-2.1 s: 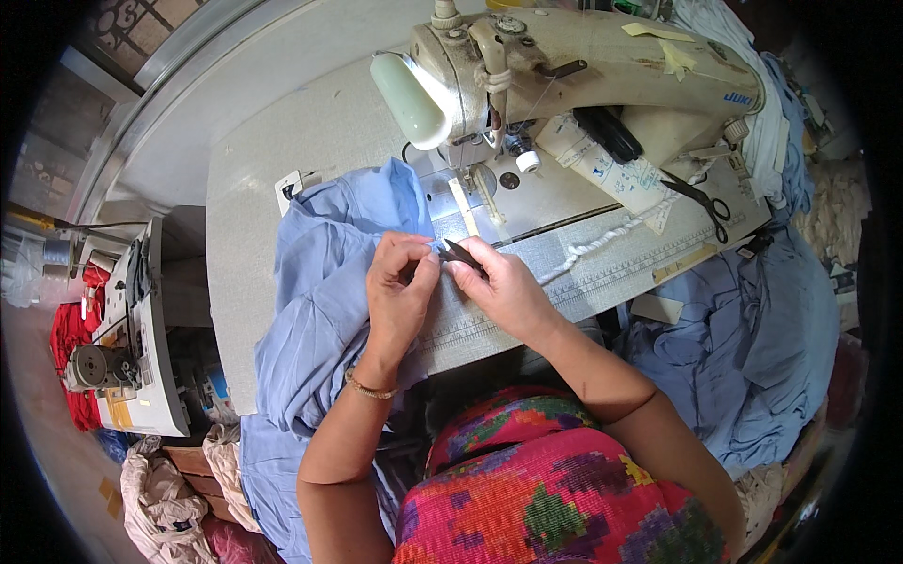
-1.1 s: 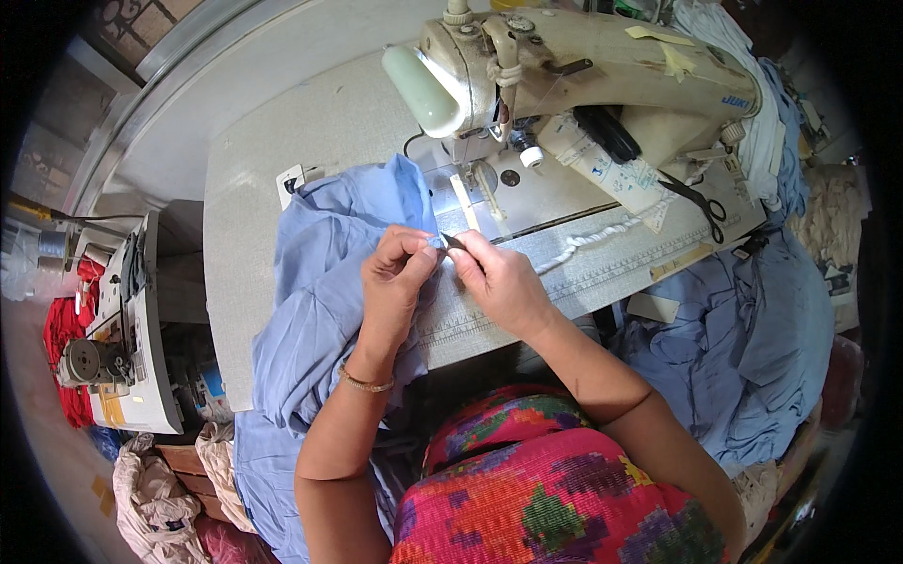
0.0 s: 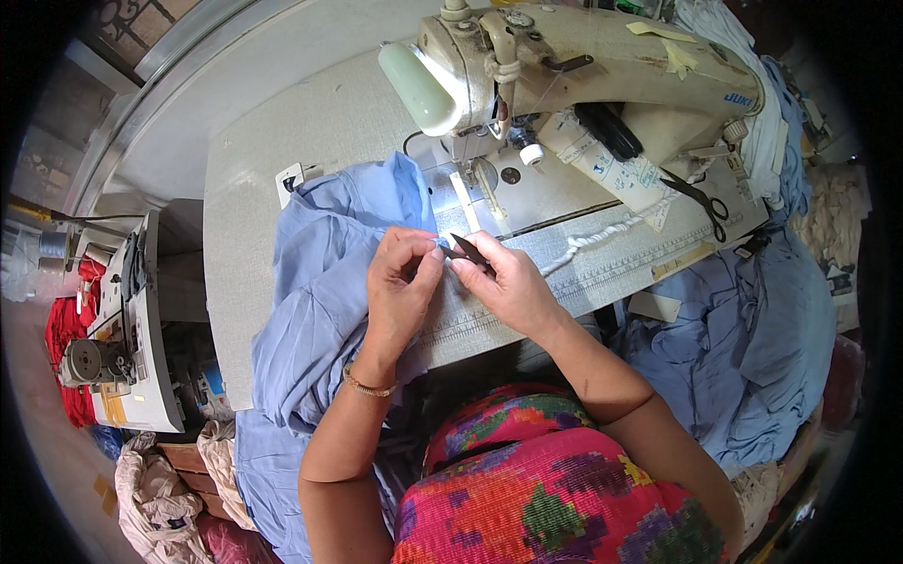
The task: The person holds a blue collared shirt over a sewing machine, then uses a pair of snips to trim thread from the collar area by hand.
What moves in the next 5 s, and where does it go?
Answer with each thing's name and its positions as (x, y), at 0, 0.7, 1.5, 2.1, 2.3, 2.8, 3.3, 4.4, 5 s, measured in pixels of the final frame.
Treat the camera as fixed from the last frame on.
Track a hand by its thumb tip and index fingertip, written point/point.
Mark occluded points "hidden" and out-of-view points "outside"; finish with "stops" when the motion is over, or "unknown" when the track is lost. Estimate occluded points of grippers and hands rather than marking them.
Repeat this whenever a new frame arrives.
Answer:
black thread snips with blue grip: (470, 254) (467, 251) (448, 248) (453, 244) (472, 242) (479, 239) (497, 227) (503, 229) (496, 252)
left hand: (436, 254)/(437, 250) (436, 254)/(434, 248) (436, 253)/(433, 254) (440, 255)/(438, 254) (439, 253)/(439, 254) (441, 248)/(445, 248) (452, 248)/(453, 238) (459, 245)/(462, 255) (462, 245)/(464, 255)
right hand: (458, 265)/(469, 258) (457, 263)/(468, 254) (458, 261)/(464, 252) (457, 259)/(464, 252) (464, 252)/(471, 237) (455, 251)/(462, 216) (467, 238)/(469, 216) (473, 238)/(483, 199) (497, 263)/(492, 238)

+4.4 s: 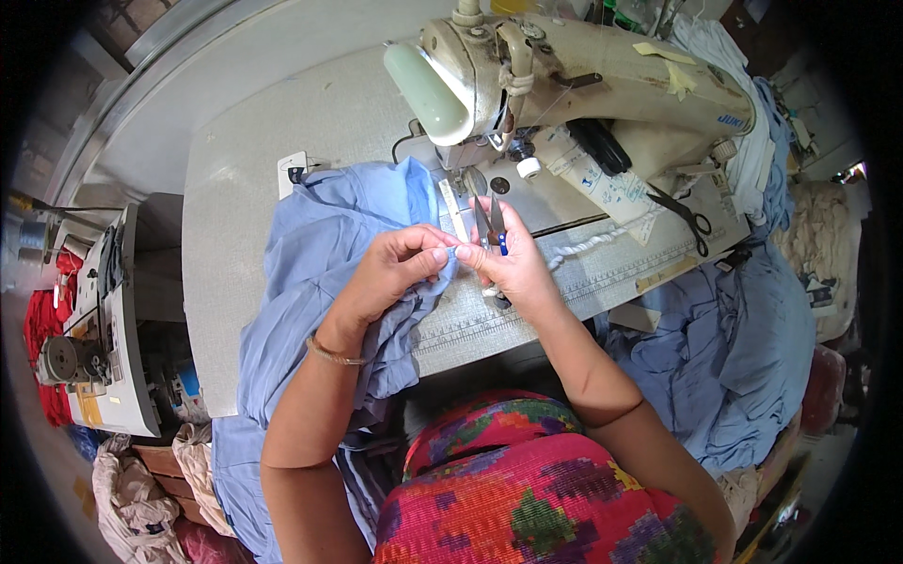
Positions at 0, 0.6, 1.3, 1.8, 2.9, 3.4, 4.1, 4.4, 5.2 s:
black thread snips with blue grip: (492, 238) (485, 262) (477, 262) (472, 261) (489, 267) (480, 265) (488, 266) stops
left hand: (448, 253)/(450, 263) (451, 254)/(451, 263) (452, 261)/(450, 270) (453, 262)/(451, 270) (452, 264)/(453, 270) (452, 266)/(452, 271) stops
right hand: (462, 247)/(473, 207) (486, 273)/(481, 248) (483, 273)/(484, 254) (482, 274)/(484, 257) (483, 276)/(483, 257) (483, 279)/(492, 265) (476, 281)/(476, 264) (477, 284)/(475, 262) (476, 274)/(479, 258)

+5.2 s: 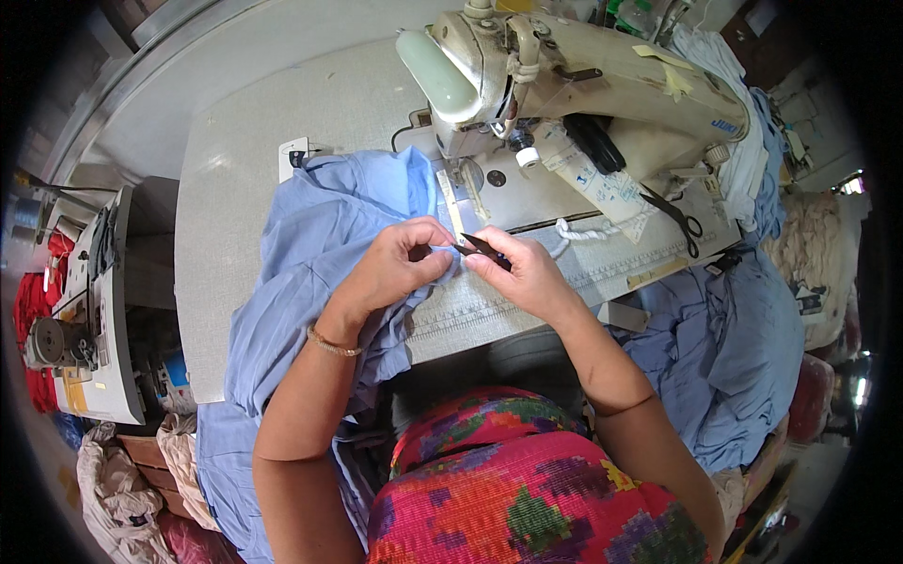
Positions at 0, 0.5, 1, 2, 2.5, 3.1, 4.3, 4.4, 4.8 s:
black thread snips with blue grip: (485, 252) (493, 240) (491, 232) (483, 242) (481, 253) (497, 245) (496, 248) (497, 252) (486, 259)
left hand: (448, 260)/(449, 261) (448, 253)/(447, 249) (452, 258)/(442, 256) (440, 261)/(438, 269) (427, 268)/(432, 261) (450, 262)/(453, 246) stops
right hand: (470, 264)/(474, 248) (465, 255)/(468, 214) (462, 245)/(465, 211) (461, 253)/(456, 231) (471, 260)/(464, 243) (467, 257)/(468, 230) (469, 258)/(468, 224) (472, 264)/(472, 228) (464, 266)/(468, 226)

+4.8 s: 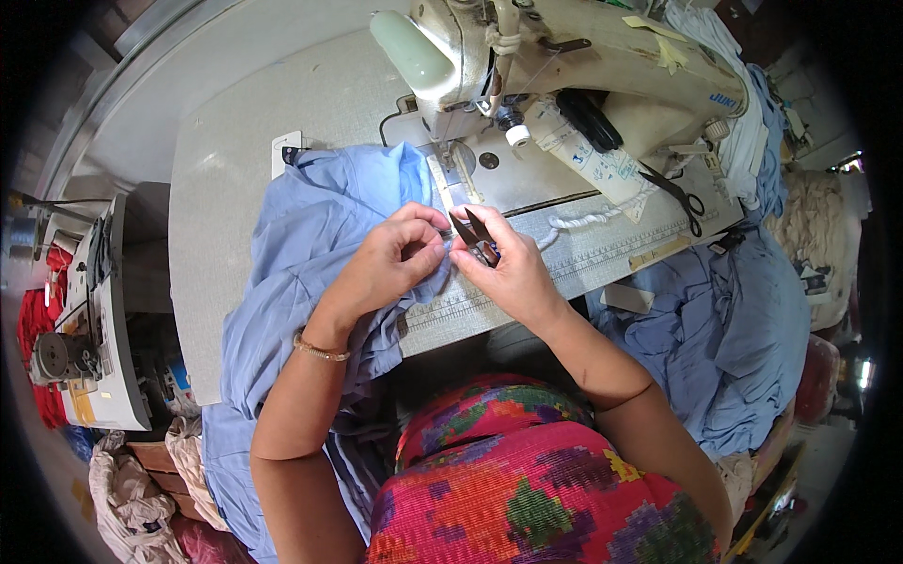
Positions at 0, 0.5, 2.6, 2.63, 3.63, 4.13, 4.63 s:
black thread snips with blue grip: (480, 244) (492, 230) (485, 233) (485, 233) (477, 250) (466, 256) (466, 255)
right hand: (457, 252)/(460, 211) (475, 236)/(473, 191) (451, 248)/(452, 219) (451, 248)/(453, 218) (476, 263)/(470, 238) (477, 269)/(473, 249) (475, 270)/(475, 253)

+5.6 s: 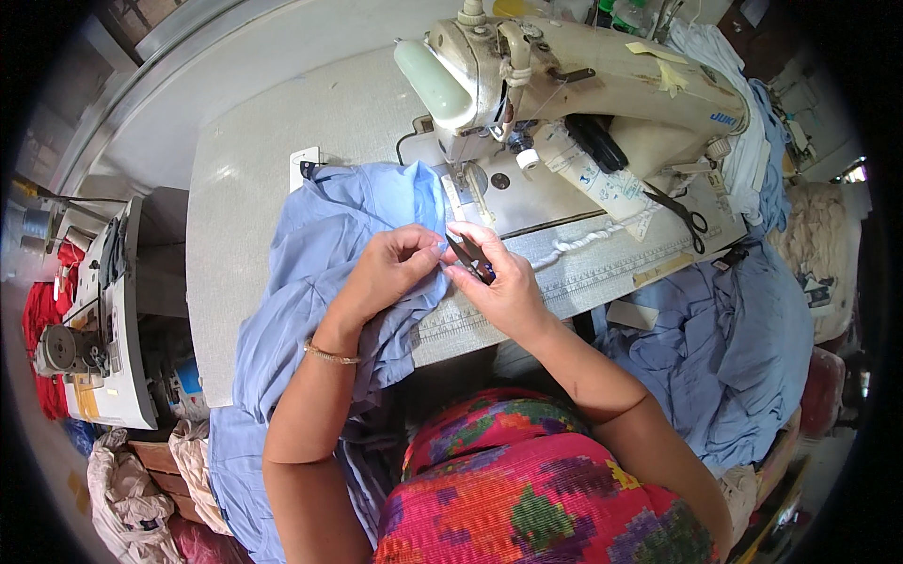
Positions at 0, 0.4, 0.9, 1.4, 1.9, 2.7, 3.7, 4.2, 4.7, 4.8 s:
black thread snips with blue grip: (474, 261) (486, 242) (483, 248) (470, 285) (466, 285) (466, 284) (441, 272) (461, 272) stops
left hand: (440, 251)/(440, 262) (439, 253)/(443, 259) (434, 264)/(438, 269) (412, 274)/(416, 258) (418, 278)/(420, 264) (421, 281)/(423, 269) (426, 282)/(425, 277) stops
right hand: (453, 271)/(454, 228) (455, 254)/(464, 211) (457, 256)/(459, 219) (459, 298)/(458, 282) (453, 297)/(458, 285) (452, 294)/(453, 286) (447, 286)/(453, 271) stops

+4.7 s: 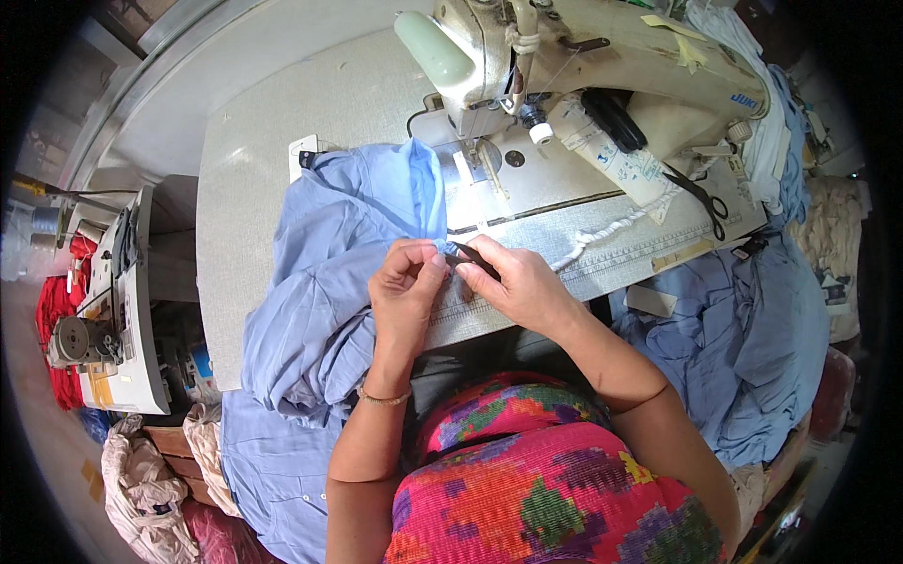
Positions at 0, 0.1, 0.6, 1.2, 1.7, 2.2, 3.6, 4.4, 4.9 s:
black thread snips with blue grip: (476, 258) (475, 258) (477, 258) (474, 252) (479, 258) (474, 254) (472, 242) (480, 241) (499, 225)
right hand: (465, 270)/(471, 259) (465, 269)/(470, 257) (463, 267)/(472, 257) (465, 264)/(470, 253) (467, 271)/(476, 259) (466, 268)/(476, 260) (461, 258)/(473, 251) (463, 251)/(467, 238) (477, 238)/(474, 235)

